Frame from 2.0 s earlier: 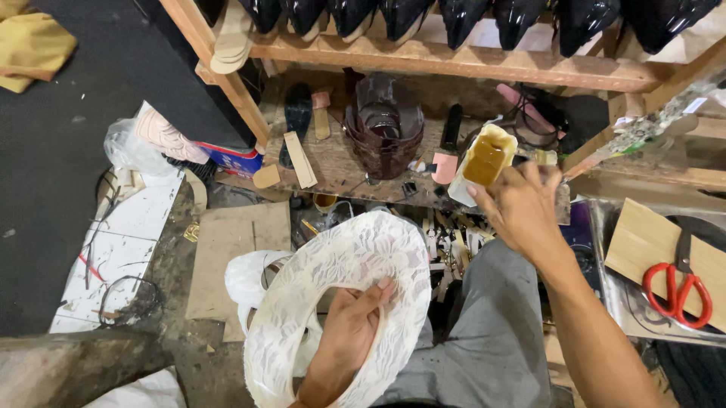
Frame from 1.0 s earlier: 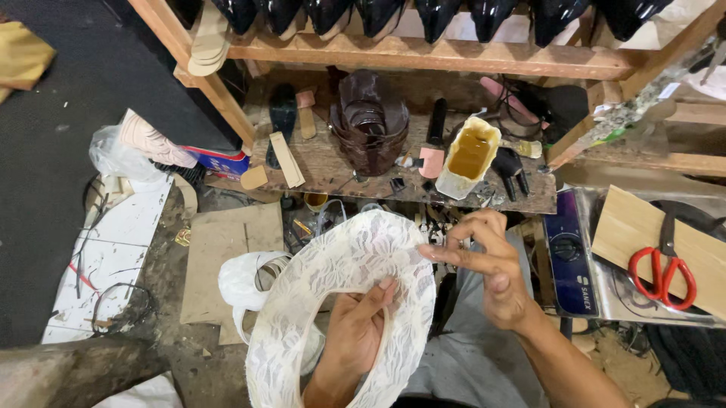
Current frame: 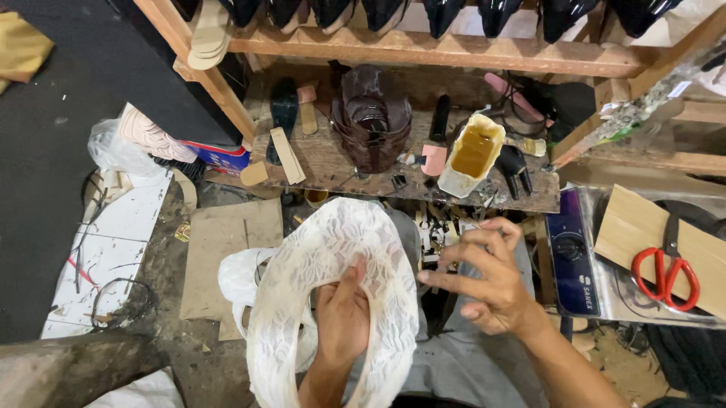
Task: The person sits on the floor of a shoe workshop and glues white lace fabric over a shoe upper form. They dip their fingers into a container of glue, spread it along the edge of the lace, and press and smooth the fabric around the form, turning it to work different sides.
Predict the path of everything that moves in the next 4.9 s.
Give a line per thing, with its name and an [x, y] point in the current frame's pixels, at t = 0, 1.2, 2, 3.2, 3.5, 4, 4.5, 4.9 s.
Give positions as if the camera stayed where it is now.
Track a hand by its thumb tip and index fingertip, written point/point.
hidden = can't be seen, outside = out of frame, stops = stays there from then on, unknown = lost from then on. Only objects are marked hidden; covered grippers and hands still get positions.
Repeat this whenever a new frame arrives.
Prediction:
white lace shoe upper: [338, 272] [359, 265] [359, 265] [373, 254] [376, 256] [382, 251] [374, 244] [393, 259]
left hand: [357, 269]/[364, 250] [414, 283]/[399, 294] [399, 268]/[383, 280] [402, 266]/[397, 257] [396, 266]/[383, 241] [390, 259]/[374, 235] [387, 264]/[370, 230] [393, 256]/[393, 240]
right hand: [465, 300]/[425, 264] [511, 278]/[433, 251] [477, 326]/[433, 282] [489, 297]/[436, 255] [475, 315]/[431, 266] [453, 326]/[430, 272] [446, 165]/[474, 156] [476, 284]/[428, 250]

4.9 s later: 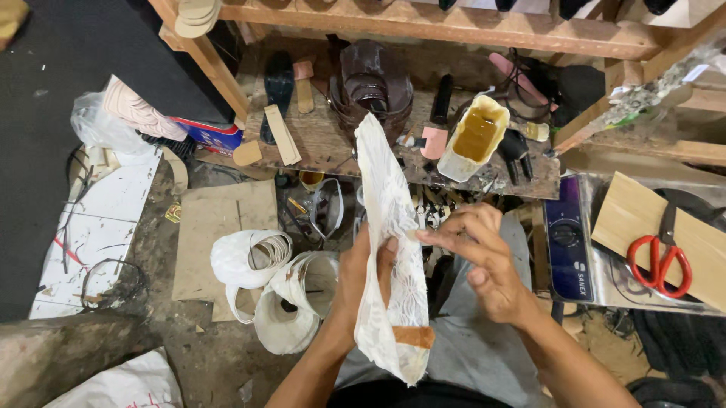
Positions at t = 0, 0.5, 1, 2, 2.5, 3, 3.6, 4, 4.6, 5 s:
white lace shoe upper: [390, 244] [384, 239] [292, 236] outside [711, 119] [707, 131] [707, 131] [707, 131] [707, 131] [719, 122]
clear drinking glass: hidden hidden hidden hidden hidden hidden [559, 228] [469, 217] [420, 77] hidden
left hand: [391, 241]/[391, 224] [388, 237]/[387, 220] [371, 221]/[343, 199] [353, 221]/[346, 198] unknown
right hand: [477, 270]/[428, 235] [462, 319]/[423, 265] [434, 310]/[485, 224] outside [701, 133]/outside [634, 73]/[722, 55] [525, 254]/[625, 171] [474, 252]/[558, 152] [682, 144]/outside [677, 123]/outside

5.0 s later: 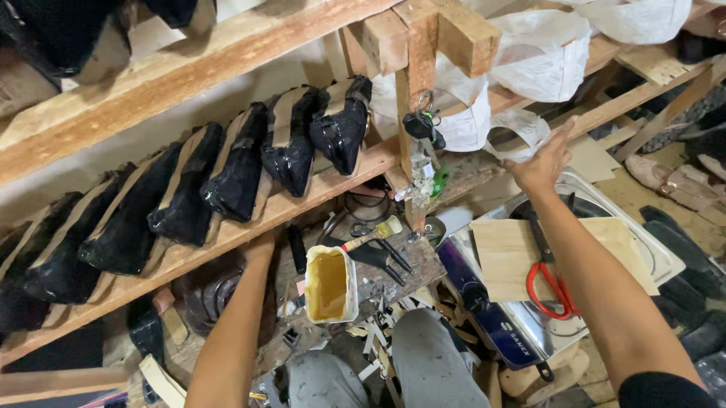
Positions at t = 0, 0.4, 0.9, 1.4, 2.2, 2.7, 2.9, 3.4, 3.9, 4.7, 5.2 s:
white lace shoe upper: [517, 134] [508, 139] [464, 173] stops
left hand: [274, 195]/[260, 197] [283, 197]/[257, 186] [268, 264]/[218, 249] outside outside outside outside outside outside outside outside
right hand: [490, 152]/[593, 86] [494, 138]/[584, 86] [462, 190]/[525, 142] [422, 339]/[431, 305] [413, 347]/[401, 321] [412, 343]/[400, 318] [411, 344]/[399, 317] [415, 341]/[401, 316] [405, 346]/[395, 313] outside/[325, 323] [331, 295]/[363, 267]

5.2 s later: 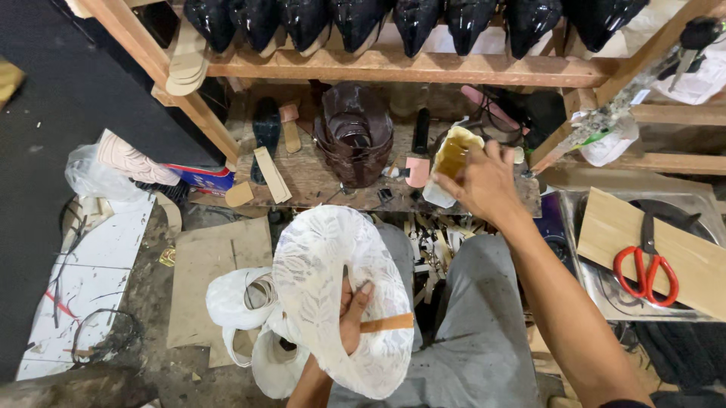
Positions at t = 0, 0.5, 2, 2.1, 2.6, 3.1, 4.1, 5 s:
white lace shoe upper: [340, 295] [362, 273] [415, 307] [383, 312] [396, 311] [398, 317] [389, 313] [376, 314]
left hand: [366, 288]/[366, 266] [389, 284]/[385, 249] [382, 300]/[380, 274] [375, 293]/[377, 274] [385, 281]/[390, 288] [376, 278]/[390, 283] [363, 267]/[378, 261] [347, 263]/[357, 250]
right hand: [432, 180]/[466, 175] [492, 309]/[430, 261] [427, 188]/[457, 178] [431, 184]/[460, 181] [487, 270]/[421, 247] [481, 289]/[417, 263] [476, 318]/[416, 285] [436, 180]/[451, 166]

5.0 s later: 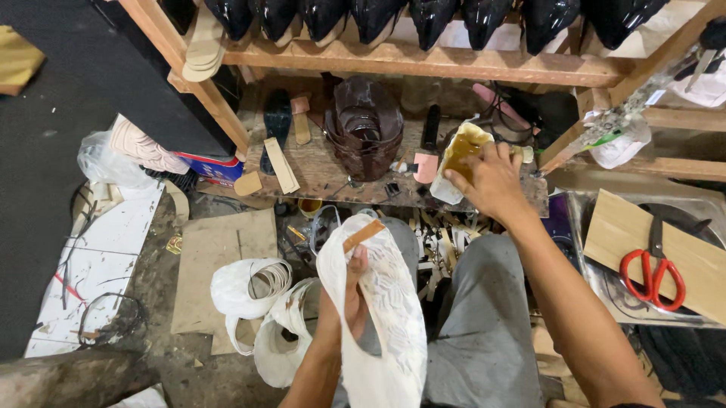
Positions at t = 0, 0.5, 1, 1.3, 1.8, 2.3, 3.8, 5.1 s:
white lace shoe upper: [380, 306] [385, 307] [384, 309] [381, 308] [369, 308] [373, 331] [348, 332] [365, 327]
left hand: [353, 254]/[363, 243] [357, 245]/[377, 239] [350, 243]/[379, 237] [340, 238]/[374, 232] [311, 243]/[332, 225] [402, 280]/[410, 267] [389, 304]/[391, 284] [393, 284]/[400, 273]
right hand: [445, 176]/[460, 163] [483, 253]/[437, 246] [501, 298]/[429, 276] [487, 316]/[422, 282] [477, 307]/[432, 275] [454, 274]/[441, 246] [454, 178]/[461, 165] [499, 282]/[424, 270]

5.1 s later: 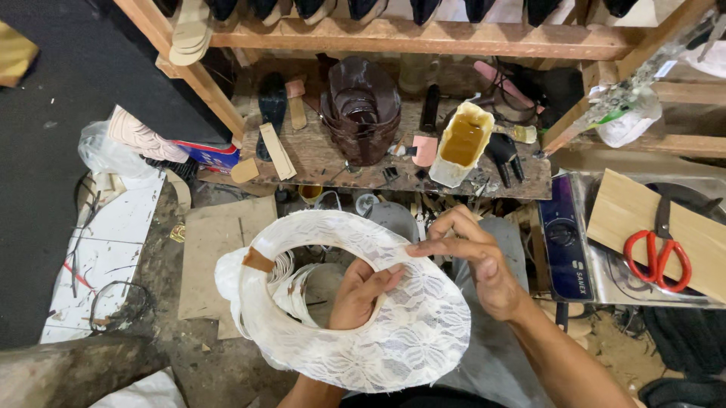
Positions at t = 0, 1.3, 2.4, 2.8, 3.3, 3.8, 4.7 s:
white lace shoe upper: [363, 312] [349, 314] [351, 282] [358, 288] [354, 284] [355, 282] [342, 280]
left hand: [391, 269]/[398, 258] [381, 283]/[396, 272] [367, 281]/[376, 254] [372, 290]/[384, 265] [374, 289]/[384, 259] [367, 280]/[377, 253] [375, 278]/[378, 260]
right hand: [495, 266]/[421, 254] [468, 253]/[427, 252] [435, 164]/[460, 150] [506, 222]/[436, 224] [510, 249]/[427, 233] [486, 272]/[427, 235] [439, 159]/[459, 149]

